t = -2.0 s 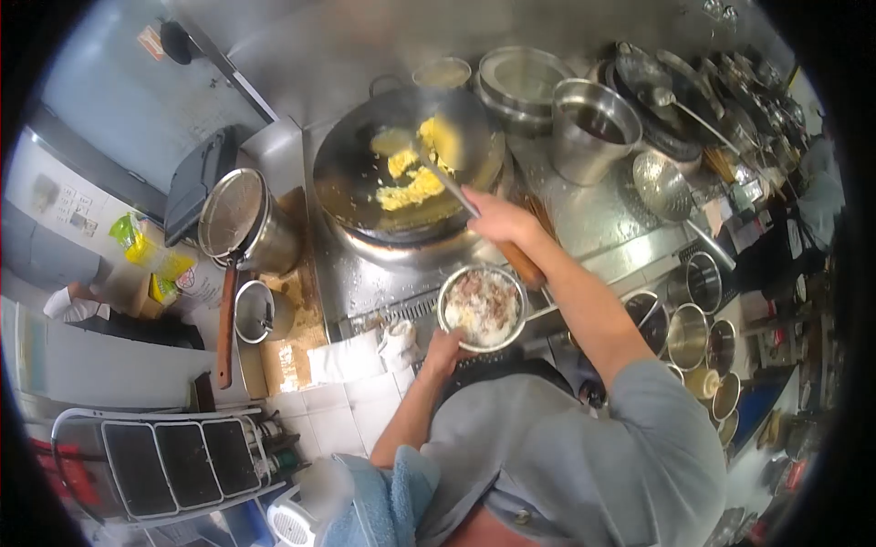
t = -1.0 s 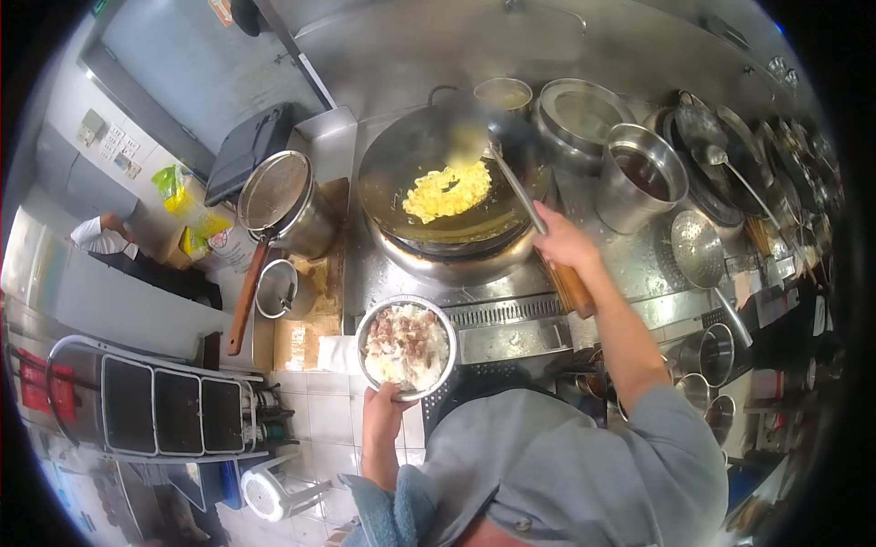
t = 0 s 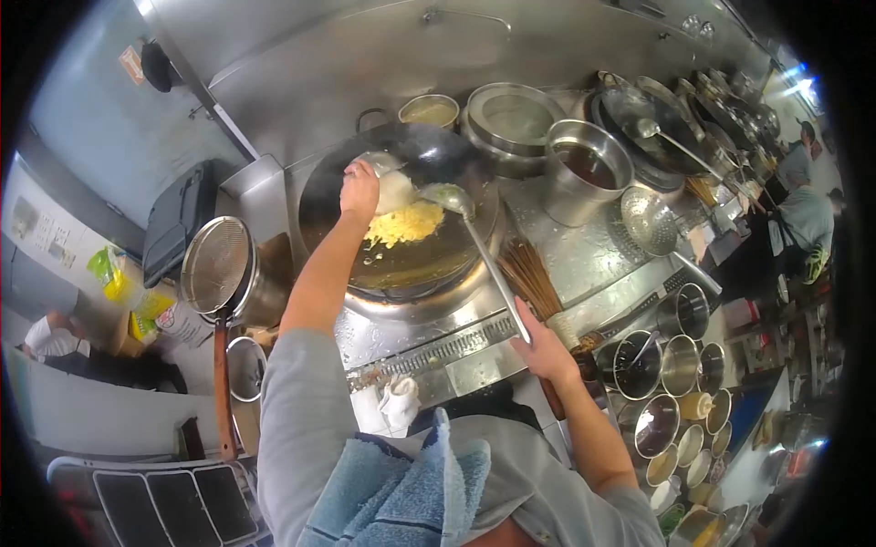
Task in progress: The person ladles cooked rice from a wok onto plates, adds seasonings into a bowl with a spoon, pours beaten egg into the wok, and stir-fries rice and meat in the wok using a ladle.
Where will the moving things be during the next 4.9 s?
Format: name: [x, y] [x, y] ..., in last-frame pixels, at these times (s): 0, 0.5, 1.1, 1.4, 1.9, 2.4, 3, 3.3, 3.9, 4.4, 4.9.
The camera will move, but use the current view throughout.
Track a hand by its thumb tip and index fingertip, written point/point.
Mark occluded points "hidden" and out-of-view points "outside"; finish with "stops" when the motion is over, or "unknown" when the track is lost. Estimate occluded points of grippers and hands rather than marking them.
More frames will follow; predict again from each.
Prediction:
long steel ladle with wooden handle: [504, 290] [510, 273] [484, 234] [477, 238] [484, 238] [460, 275] [503, 234] [479, 256] [530, 300] [528, 309] [488, 269]
small steel bowl: [381, 175] [338, 173] [317, 430] [337, 505] outside hidden hidden hidden hidden hidden hidden
small folded white cloth: [400, 405] [400, 405] [400, 405] [400, 405] [400, 405] [400, 405] [401, 396] [396, 328] [411, 303] [409, 299] [398, 292]
left hand: [361, 178]/[354, 163] [318, 206]/[303, 179] [337, 463]/[331, 445] [361, 524]/[360, 515] outside [387, 487]/[372, 471] [414, 400]/[404, 387] [383, 321]/[401, 313] [411, 297]/[417, 290] [414, 288]/[417, 288] [405, 288]/[410, 287]
right hand: [518, 338]/[524, 295] [530, 332]/[537, 285] [522, 257]/[501, 231] [504, 264]/[488, 238] [513, 272]/[506, 248] [484, 308]/[488, 277] [529, 268]/[514, 229] [511, 288]/[492, 247] [584, 334]/[547, 293] [565, 343]/[554, 343] [526, 303]/[505, 302]

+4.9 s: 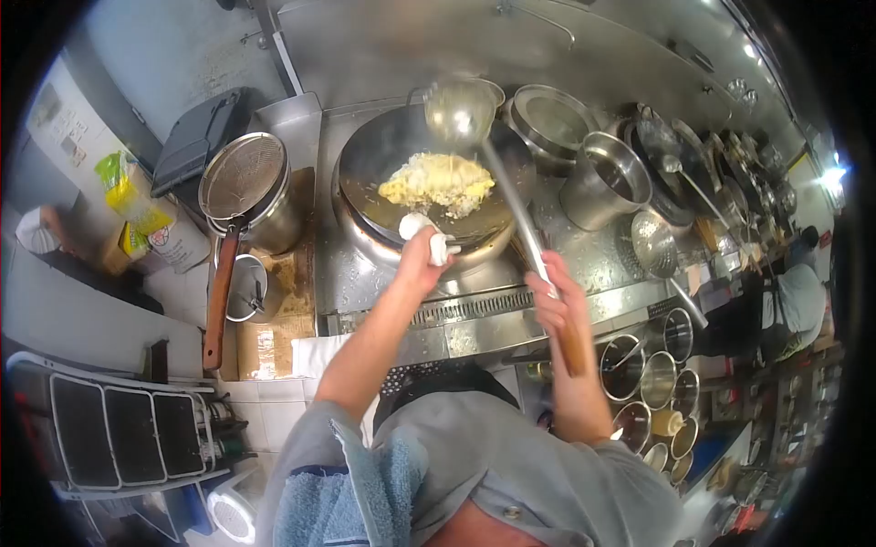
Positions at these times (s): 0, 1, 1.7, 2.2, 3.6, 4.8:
long steel ladle with wooden handle: [523, 226] [499, 90] [485, 71] [493, 113] [500, 132] [465, 88]
large black wok: [435, 178] [428, 206] [431, 201] [434, 168] stops
small folded white cloth: [426, 237] [427, 309] [421, 291] [418, 237] stops
left hand: [433, 234]/[438, 235] [443, 285]/[444, 279] [430, 287]/[430, 273] [426, 231]/[432, 235] [433, 233]/[440, 237] [434, 235]/[437, 235]
right hand: [550, 264]/[532, 259] [506, 12]/[518, 23] outside [495, 41]/[507, 51] [503, 66]/[502, 81] [468, 19]/[483, 24]

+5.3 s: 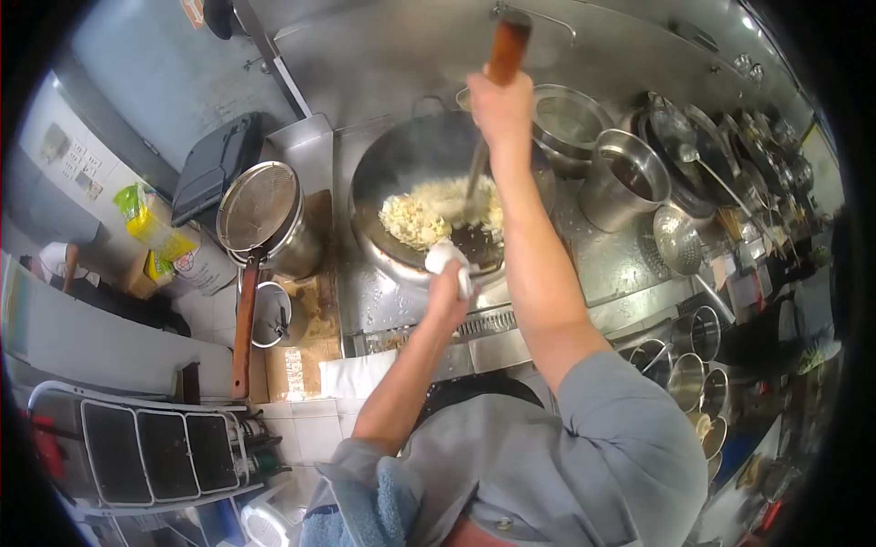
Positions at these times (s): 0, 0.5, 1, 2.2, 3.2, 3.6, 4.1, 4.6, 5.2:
long steel ladle with wooden handle: [483, 142] [483, 95] [485, 121] [494, 132] [501, 98] [492, 105] [543, 124] [489, 64] [491, 98]
large black wok: [445, 191] [444, 227] [438, 181] [422, 191] [442, 177] [451, 199] [461, 218] [441, 189] [435, 180]
small folded white cloth: [449, 265] [449, 326] [433, 256] [431, 255] [434, 258] [462, 283] [467, 312] [430, 254] [430, 256]
left hand: [455, 274]/[459, 268] [461, 320]/[458, 301] [441, 248]/[446, 250] [438, 247]/[447, 250] [439, 249]/[447, 252] [471, 281]/[470, 276] [474, 308]/[474, 296] [434, 246]/[439, 248] [437, 248]/[442, 248]
right hand: [473, 69]/[485, 79] outside/[489, 15] [476, 45]/[500, 58] [507, 42]/[525, 51] [514, 37]/[527, 47] [492, 44]/[505, 54] [532, 36]/[545, 52] outside [499, 29]/[514, 39]

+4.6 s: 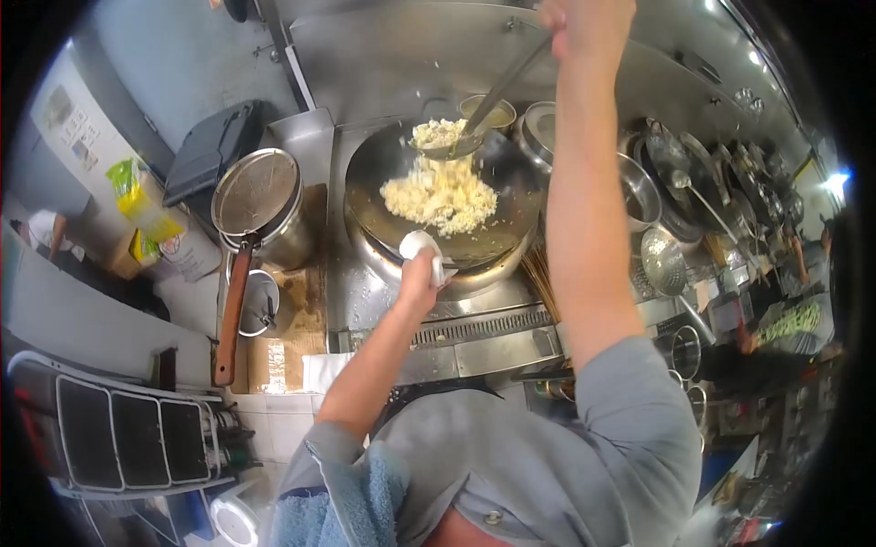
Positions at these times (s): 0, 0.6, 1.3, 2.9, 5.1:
long steel ladle with wooden handle: [513, 75] [504, 108] [492, 152] [476, 159] [508, 94]
left hand: [431, 247]/[435, 249] [432, 249]/[437, 250] [447, 270]/[450, 266] [436, 249]/[441, 253] [436, 249]/[440, 250]
right hand: outside/[557, 5] [521, 44]/[533, 55] [494, 85]/[498, 101] [477, 49]/[486, 63] outside/[541, 2]

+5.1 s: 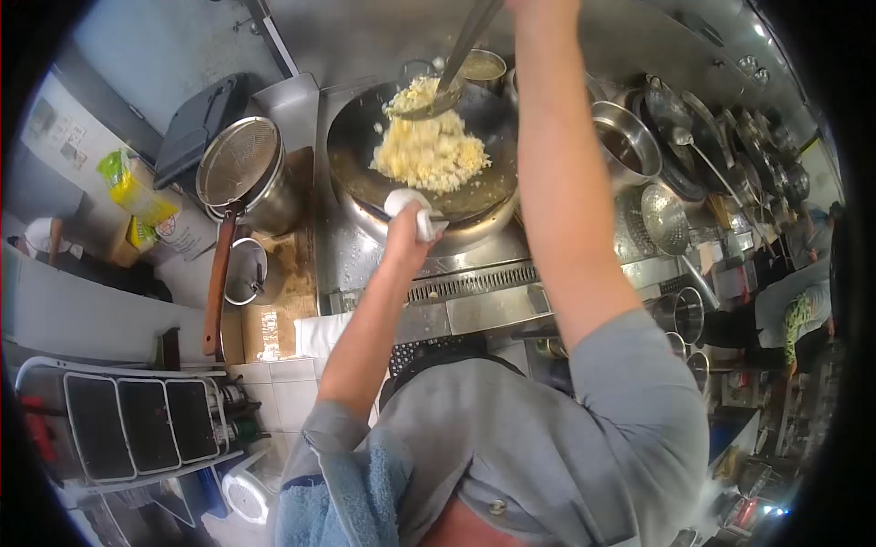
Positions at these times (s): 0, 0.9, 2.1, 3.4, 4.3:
long steel ladle with wooden handle: [472, 30] [471, 94] [453, 53] [459, 91] [446, 56]
right hand: outside outside/[483, 13] outside [475, 40]/[493, 54] outside

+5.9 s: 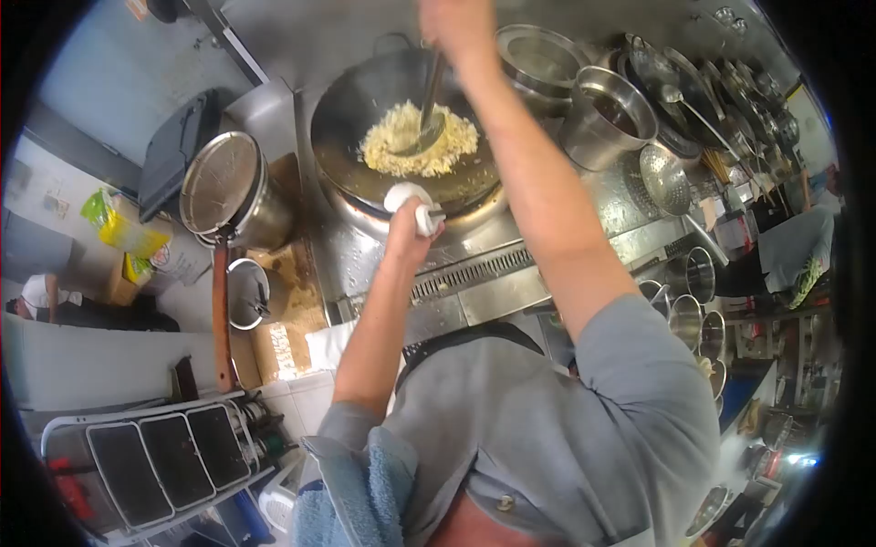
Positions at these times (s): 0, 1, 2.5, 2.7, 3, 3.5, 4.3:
long steel ladle with wooden handle: [434, 79] [434, 96] [535, 28] [505, 103] [456, 43] [462, 38] [464, 73]
large black wok: [411, 131] [406, 134] [448, 170] [451, 132] [410, 140] [409, 132] [423, 134]
small folded white cloth: [413, 206] [416, 208] [434, 292] [430, 224] [411, 210] [420, 206] [434, 216]
left hand: [419, 197]/[423, 195] [421, 198]/[426, 200] [435, 273]/[442, 268] [449, 236]/[451, 230] [417, 199]/[424, 196] [427, 196]/[431, 193] [443, 216]/[446, 214]
right hand: outside outside outside [473, 27]/[475, 50] outside outside outside/[474, 8]

